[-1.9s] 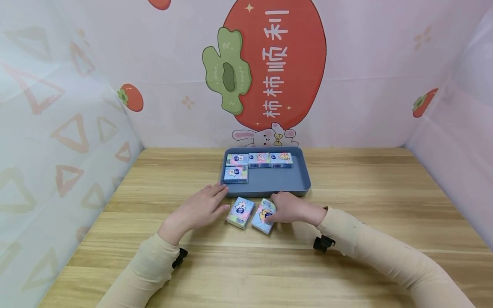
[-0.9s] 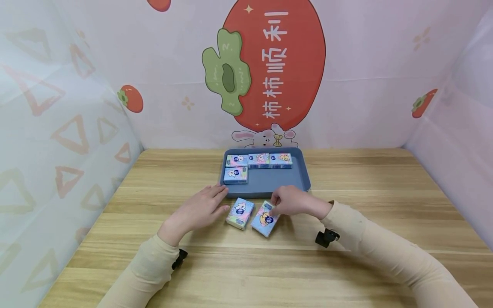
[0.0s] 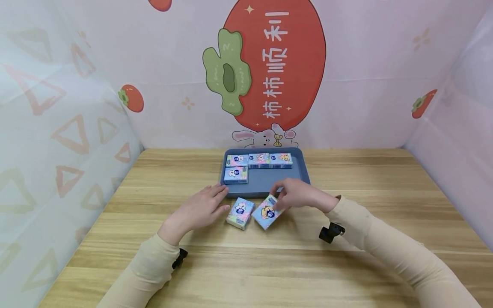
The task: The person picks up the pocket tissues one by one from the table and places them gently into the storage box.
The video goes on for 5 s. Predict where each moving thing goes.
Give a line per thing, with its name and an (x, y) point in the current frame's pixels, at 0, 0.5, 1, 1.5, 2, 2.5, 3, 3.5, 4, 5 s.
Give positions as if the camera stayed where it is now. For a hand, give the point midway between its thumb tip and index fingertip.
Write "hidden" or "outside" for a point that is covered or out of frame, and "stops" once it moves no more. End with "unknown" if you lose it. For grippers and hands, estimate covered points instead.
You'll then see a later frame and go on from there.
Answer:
blue pocket tissue pack with yellow cartoon: (267, 212) (268, 199) (268, 184) (268, 174) (269, 169) (270, 167) (268, 169) (264, 170) (261, 171) (259, 172)
right hand: (269, 204) (271, 193) (273, 179) (274, 170) (274, 166) (274, 166) (271, 168) (268, 170) (266, 170) (264, 171)

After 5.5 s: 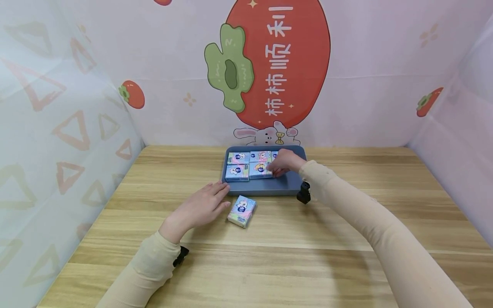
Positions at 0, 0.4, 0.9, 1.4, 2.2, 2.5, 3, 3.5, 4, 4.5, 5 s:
right hand: (266, 170) (266, 169) (267, 170) (267, 170) (270, 166) (269, 172) (263, 183) (253, 192) (245, 198) (237, 204) (235, 206)

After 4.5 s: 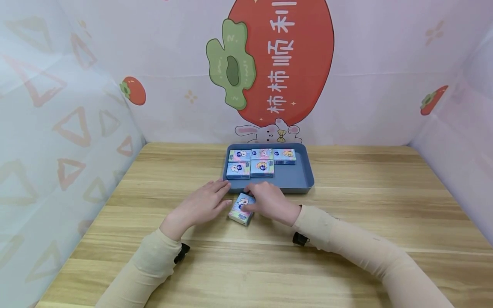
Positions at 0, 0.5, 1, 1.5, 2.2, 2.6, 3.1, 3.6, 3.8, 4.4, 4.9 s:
blue pocket tissue pack with white cartoon: (243, 209) (243, 210) (246, 213) (247, 214) (249, 217) (251, 215) (252, 213) (256, 208) (259, 204) (265, 193) (274, 181)
right hand: (238, 202) (236, 204) (240, 207) (241, 209) (244, 212) (249, 206) (250, 203) (255, 198) (257, 194) (265, 182) (276, 172)

